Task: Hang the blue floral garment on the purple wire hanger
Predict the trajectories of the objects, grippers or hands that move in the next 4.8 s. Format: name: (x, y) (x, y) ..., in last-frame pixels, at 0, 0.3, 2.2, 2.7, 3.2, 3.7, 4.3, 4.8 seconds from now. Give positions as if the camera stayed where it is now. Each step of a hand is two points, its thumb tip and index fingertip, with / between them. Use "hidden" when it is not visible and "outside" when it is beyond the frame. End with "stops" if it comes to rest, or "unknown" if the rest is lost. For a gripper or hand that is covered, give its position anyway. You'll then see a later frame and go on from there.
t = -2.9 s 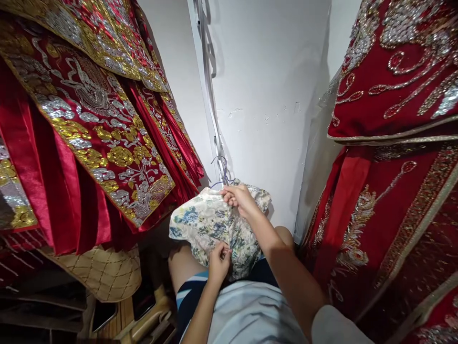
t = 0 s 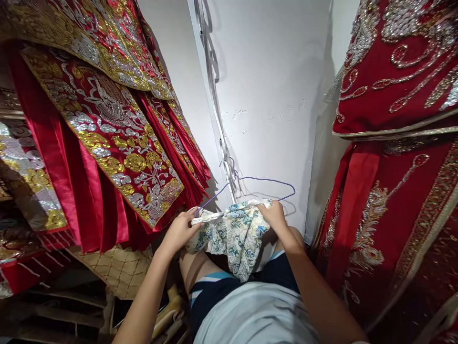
blue floral garment: (236, 234) (235, 236) (258, 221) (239, 228) (223, 233) (225, 228) (225, 227) (221, 228)
purple wire hanger: (243, 190) (249, 192) (254, 171) (244, 179) (230, 190) stops
left hand: (203, 221)/(198, 228) (219, 199)/(217, 197) (218, 181)/(217, 183) unknown
right hand: (258, 206)/(262, 210) (257, 211)/(258, 212) (318, 191)/(295, 191) (250, 236)/(237, 228) (245, 238)/(246, 234) (248, 252)/(249, 248) (251, 247)/(250, 244) (251, 248)/(249, 244)

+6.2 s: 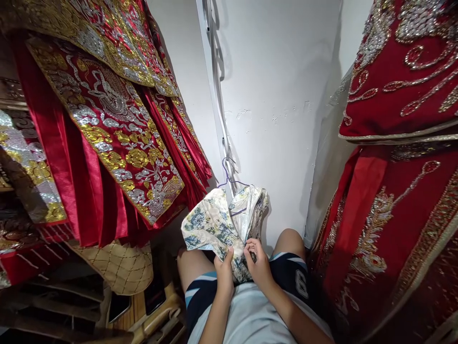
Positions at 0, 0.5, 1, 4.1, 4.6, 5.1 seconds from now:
blue floral garment: (225, 227) (225, 228) (222, 236) hidden (246, 250) (224, 242)
left hand: (231, 247)/(227, 245) (232, 247)/(228, 243) (207, 254)/(193, 250) (236, 230)/(256, 228) (218, 254)/(210, 256) (192, 222)/(194, 222)

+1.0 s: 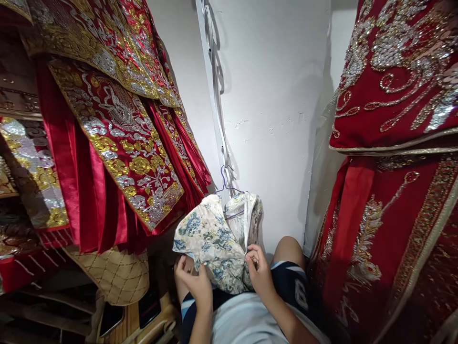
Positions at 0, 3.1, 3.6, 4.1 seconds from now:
blue floral garment: (220, 243) hidden (244, 256) (223, 248)
left hand: (206, 261)/(191, 257) (235, 236)/(254, 234) (216, 262)/(209, 264) (191, 228)/(193, 228)

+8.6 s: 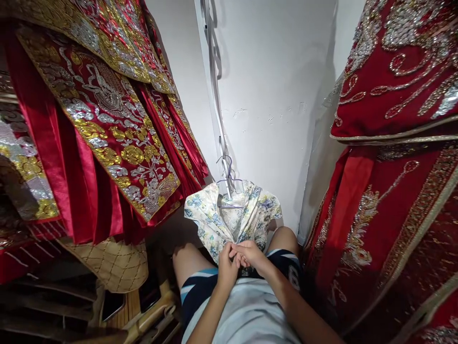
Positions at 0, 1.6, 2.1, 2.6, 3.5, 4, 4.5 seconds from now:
blue floral garment: (233, 220) (241, 226) (250, 241) (240, 242) (232, 238) (244, 228) (240, 229)
purple wire hanger: (230, 189) (230, 189) (230, 189) (230, 189) (240, 193) (230, 183) (230, 186)
left hand: (237, 251)/(237, 251) (221, 221)/(220, 227) (247, 220)/(249, 210) (215, 248)/(203, 250) (213, 190)/(215, 192) (200, 185)/(201, 193) (203, 193)/(205, 189)
right hand: (230, 241)/(232, 255) (238, 231)/(242, 241) (244, 210)/(240, 223) (250, 215)/(244, 212) (261, 207)/(256, 190) (263, 196)/(262, 205) (272, 193)/(265, 201)

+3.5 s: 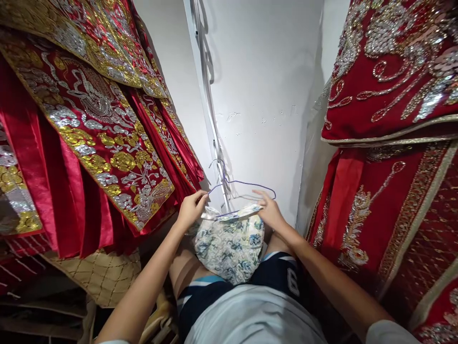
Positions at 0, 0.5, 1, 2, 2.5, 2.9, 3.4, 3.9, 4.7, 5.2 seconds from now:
blue floral garment: (229, 243) (240, 233) (237, 233) (227, 248) (220, 241) (215, 236) (218, 230) (217, 230) (216, 229) (219, 232)
purple wire hanger: (236, 196) (225, 187) (225, 190) (203, 203) (213, 197) (222, 191) stops
left hand: (208, 195)/(210, 197) (195, 189)/(196, 198) (198, 198)/(201, 194) (210, 189)/(213, 193) unknown
right hand: (257, 210)/(252, 193) (259, 199)/(258, 208) (268, 195)/(261, 204) (282, 233)/(261, 236) (263, 226)/(249, 238) (234, 249)/(240, 251) (234, 243)/(236, 249) unknown

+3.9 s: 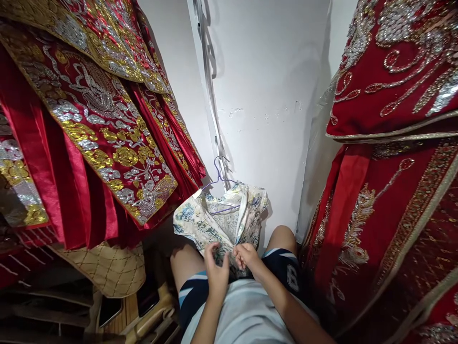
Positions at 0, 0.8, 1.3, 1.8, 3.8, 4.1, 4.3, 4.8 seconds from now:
blue floral garment: (218, 227) (216, 226) (220, 229) (229, 239) (213, 244) (225, 242) (223, 243) (227, 244)
left hand: (222, 252)/(214, 245) (225, 238)/(223, 236) (189, 196)/(192, 196) (208, 222)/(208, 225) (178, 228)/(176, 228) unknown

